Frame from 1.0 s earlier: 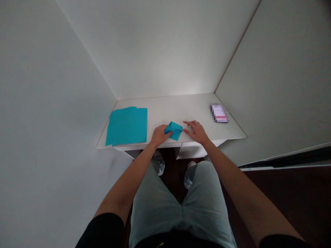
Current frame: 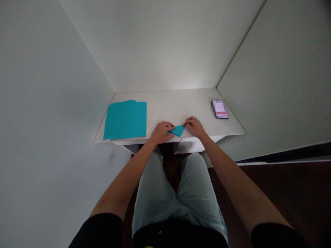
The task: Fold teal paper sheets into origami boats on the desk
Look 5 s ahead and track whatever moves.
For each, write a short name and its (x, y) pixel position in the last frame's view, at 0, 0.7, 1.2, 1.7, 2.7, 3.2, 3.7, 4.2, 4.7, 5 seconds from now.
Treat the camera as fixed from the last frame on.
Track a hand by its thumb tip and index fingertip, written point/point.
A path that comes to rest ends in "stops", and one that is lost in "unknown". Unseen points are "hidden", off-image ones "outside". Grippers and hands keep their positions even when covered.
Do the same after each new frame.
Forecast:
teal origami paper boat: (177, 130) (175, 132) (179, 120) (179, 121) (179, 121) (185, 128) (182, 127) (181, 122) stops
left hand: (172, 133)/(175, 128) (171, 136)/(173, 133) (176, 124)/(173, 114) (175, 118)/(175, 117) (175, 118)/(176, 117) (179, 124)/(181, 123) (181, 128)/(181, 122) (177, 121)/(175, 120) (179, 122)/(178, 119) (176, 122)/(178, 118)
right hand: (186, 124)/(183, 126) (187, 119)/(184, 120) (182, 124)/(183, 122) (183, 124)/(182, 122) (184, 124)/(182, 122) (184, 126)/(182, 124) (183, 126)/(182, 124) (186, 121)/(184, 120) stops

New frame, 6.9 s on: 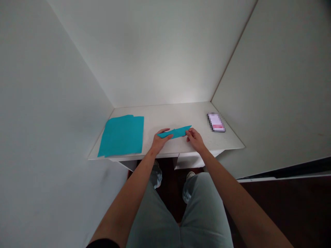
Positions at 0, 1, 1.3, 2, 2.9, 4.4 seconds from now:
teal origami paper boat: (175, 133) (178, 134) (178, 133) (185, 130) (197, 117) (197, 117)
left hand: (173, 135)/(168, 130) (163, 126)/(169, 132) (162, 126)/(167, 131) (160, 127)/(165, 128) (165, 138)/(164, 135) unknown
right hand: (186, 131)/(187, 134) (192, 127)/(184, 129) (195, 127)/(188, 127) (195, 132)/(195, 134) (179, 141)/(180, 137) (179, 141)/(182, 133)

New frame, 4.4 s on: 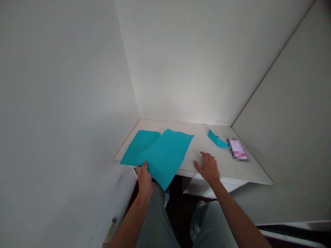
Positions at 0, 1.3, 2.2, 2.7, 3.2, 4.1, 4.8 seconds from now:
teal paper sheet: hidden (187, 158) (187, 157) (188, 157) (187, 157) (188, 157) (196, 157)
right hand: (196, 160)/(200, 153) (191, 160)/(190, 152) (204, 153)/(200, 143) unknown

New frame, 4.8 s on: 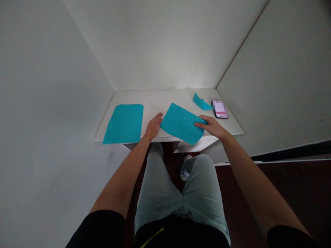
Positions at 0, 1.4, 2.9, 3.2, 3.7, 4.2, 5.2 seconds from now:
teal paper sheet: (183, 123) (173, 126) (173, 125) (171, 125) (169, 126) (170, 126) (172, 127)
left hand: (161, 117)/(162, 113) (172, 131)/(171, 121) (171, 130)/(171, 121) (170, 128)/(166, 117) (167, 122)/(158, 115) (163, 121)/(157, 115) (169, 122)/(166, 114)
right hand: (195, 124)/(194, 124) (179, 131)/(178, 125) (169, 124)/(171, 115) (176, 129)/(174, 118) stops

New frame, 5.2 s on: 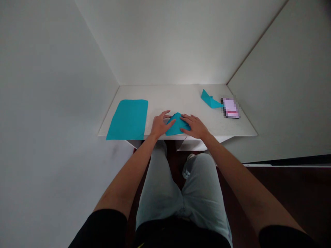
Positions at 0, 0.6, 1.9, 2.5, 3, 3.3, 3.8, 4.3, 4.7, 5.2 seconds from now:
teal paper sheet: (177, 125) (178, 125) (177, 124) (176, 124) (176, 123) (170, 123) (169, 123) (170, 126) (171, 116) (175, 124)
left hand: (174, 120)/(171, 111) (177, 122)/(180, 121) (170, 133)/(173, 126) (166, 124)/(168, 121) (183, 136)/(182, 124) (174, 137)/(174, 124) (166, 136)/(163, 122) (160, 136)/(163, 130) (156, 116)/(155, 119) (164, 123)/(162, 122)
right hand: (181, 129)/(179, 117) (181, 127)/(179, 120) (179, 132)/(179, 120) (185, 122)/(183, 115) (186, 122)/(182, 116) (185, 122)/(182, 117) (184, 125)/(181, 123) (186, 121)/(185, 115) (191, 117)/(188, 111) (183, 123)/(187, 110)

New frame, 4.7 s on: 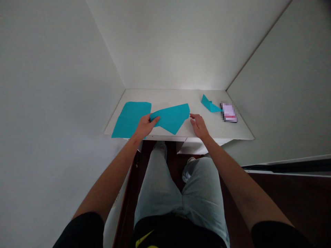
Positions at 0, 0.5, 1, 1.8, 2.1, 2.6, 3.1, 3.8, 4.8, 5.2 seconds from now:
teal paper sheet: (172, 117) (176, 125) (177, 130) (178, 127) (174, 124) (175, 122) (175, 122) (178, 124) stops
left hand: (158, 117)/(158, 120) (166, 124)/(164, 123) (172, 135)/(175, 131) (174, 134)/(177, 129) (175, 128)/(172, 122) (176, 127)/(180, 124) (179, 128)/(183, 126) (182, 130)/(180, 128) (184, 131)/(180, 126) (184, 135)/(184, 128)
right hand: (191, 119)/(188, 114) (184, 125)/(188, 112) (186, 125)/(182, 120) (185, 124)/(185, 117) (184, 126)/(185, 119) (189, 124)/(188, 120) (190, 125)/(188, 123) (188, 132)/(187, 133) (185, 142)/(186, 132) (187, 132)/(191, 126)

